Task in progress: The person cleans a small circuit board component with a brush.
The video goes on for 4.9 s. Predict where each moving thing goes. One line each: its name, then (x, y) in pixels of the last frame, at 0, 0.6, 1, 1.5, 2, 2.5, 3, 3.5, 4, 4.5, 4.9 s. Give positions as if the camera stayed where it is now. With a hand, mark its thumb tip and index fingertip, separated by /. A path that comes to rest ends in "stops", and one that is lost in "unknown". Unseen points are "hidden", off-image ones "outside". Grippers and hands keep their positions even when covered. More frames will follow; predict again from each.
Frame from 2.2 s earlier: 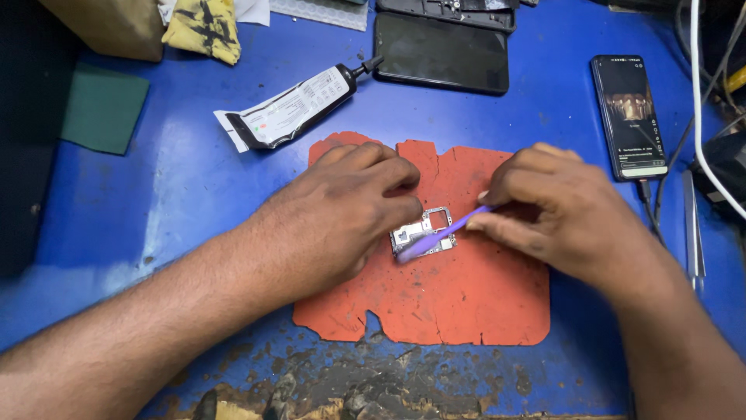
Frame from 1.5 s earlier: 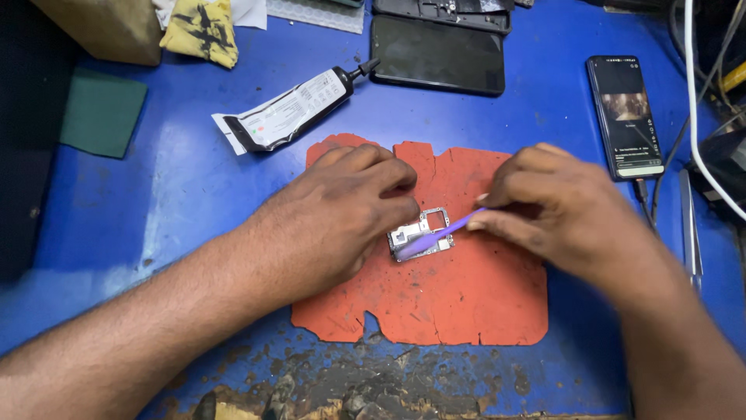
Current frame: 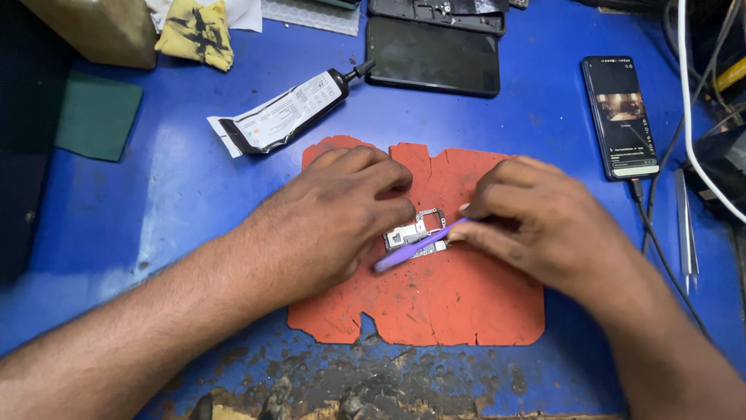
purple toothbrush: (438, 236) (433, 241) (454, 231) (446, 238) (482, 219) (481, 228) (454, 226) (473, 218) (444, 233) (470, 225) (467, 221)
left hand: (376, 248)/(400, 221) (380, 248)/(404, 220) (371, 235)/(403, 217) (375, 244)/(405, 219) (369, 234)/(407, 217) stops
right hand: (456, 240)/(473, 216) (459, 245)/(477, 220) (474, 232)/(486, 209) (470, 246)/(491, 222) (499, 220)/(514, 199) (498, 232)/(507, 205) (475, 236)/(494, 214) (490, 219)/(506, 200) (465, 243)/(484, 221) (486, 227)/(499, 207) (485, 224)/(503, 203)

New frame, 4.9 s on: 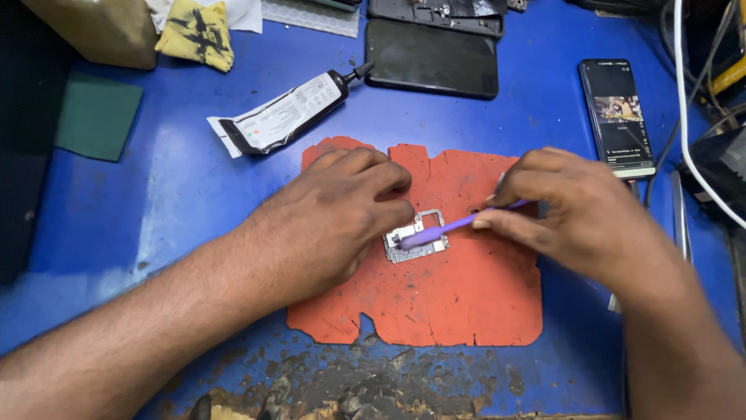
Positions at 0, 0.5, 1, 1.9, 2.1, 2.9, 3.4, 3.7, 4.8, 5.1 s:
purple toothbrush: (464, 222) (452, 231) (463, 220) (474, 216) (450, 226) (450, 232) (476, 220) (482, 219) (503, 186) (500, 168)
left hand: (370, 238)/(402, 219) (365, 237)/(400, 218) (367, 232)/(400, 218) (370, 239)/(402, 220) (366, 237)/(398, 219) (368, 237)/(401, 218) (369, 238)/(402, 222) (367, 237)/(403, 220) (370, 241)/(404, 221) (378, 277)/(409, 251)
right hand: (481, 225)/(499, 203) (472, 240)/(491, 218) (477, 225)/(494, 204) (488, 219)/(506, 198) (471, 236)/(488, 212) (473, 243)/(491, 217) (492, 223)/(508, 199) (502, 224)/(517, 194) (517, 188)/(535, 166) (514, 175)/(539, 154)

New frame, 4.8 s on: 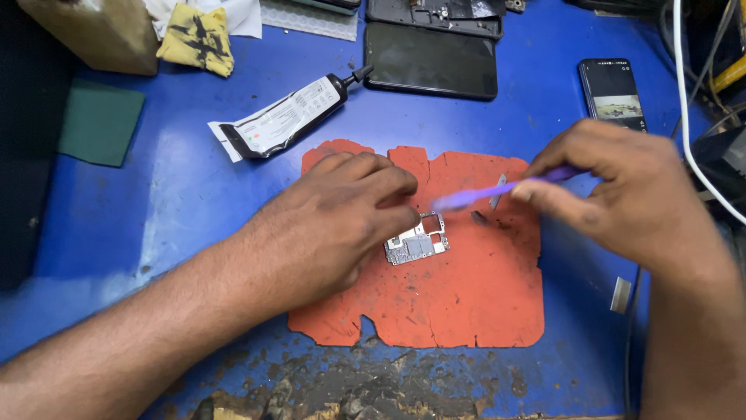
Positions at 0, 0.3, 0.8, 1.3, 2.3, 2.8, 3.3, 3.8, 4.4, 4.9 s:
purple toothbrush: (504, 188) (500, 170) (485, 181) (483, 184) (478, 183) stops
left hand: (370, 243)/(405, 224) (378, 279)/(410, 253) (388, 271)/(432, 240) (382, 271)/(423, 232) (385, 267)/(430, 235) (394, 278)/(429, 238) (380, 280)/(428, 239) (378, 284)/(407, 238) (381, 275)/(424, 236) (375, 274)/(430, 243)
right hand: (518, 190)/(536, 168) (515, 177)/(540, 156) (501, 185)/(524, 164) (501, 189)/(523, 170) (495, 188)/(516, 168) (498, 189)/(522, 169) (497, 188)/(520, 170) stops

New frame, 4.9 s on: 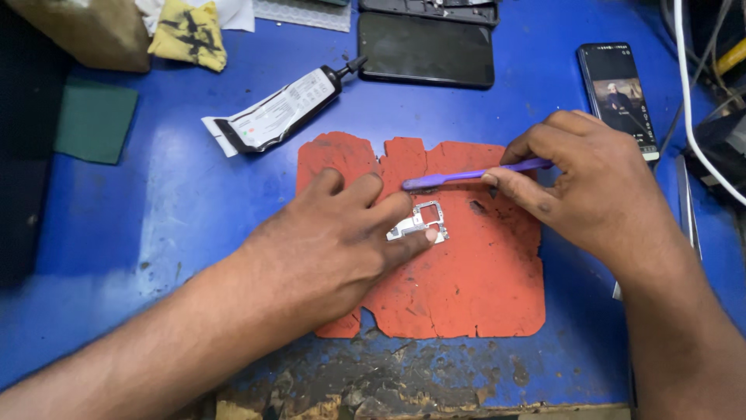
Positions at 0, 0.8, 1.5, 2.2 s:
left hand: (374, 265)/(429, 233) (385, 262)/(428, 224) (392, 267)/(418, 225) (366, 222)/(389, 212)

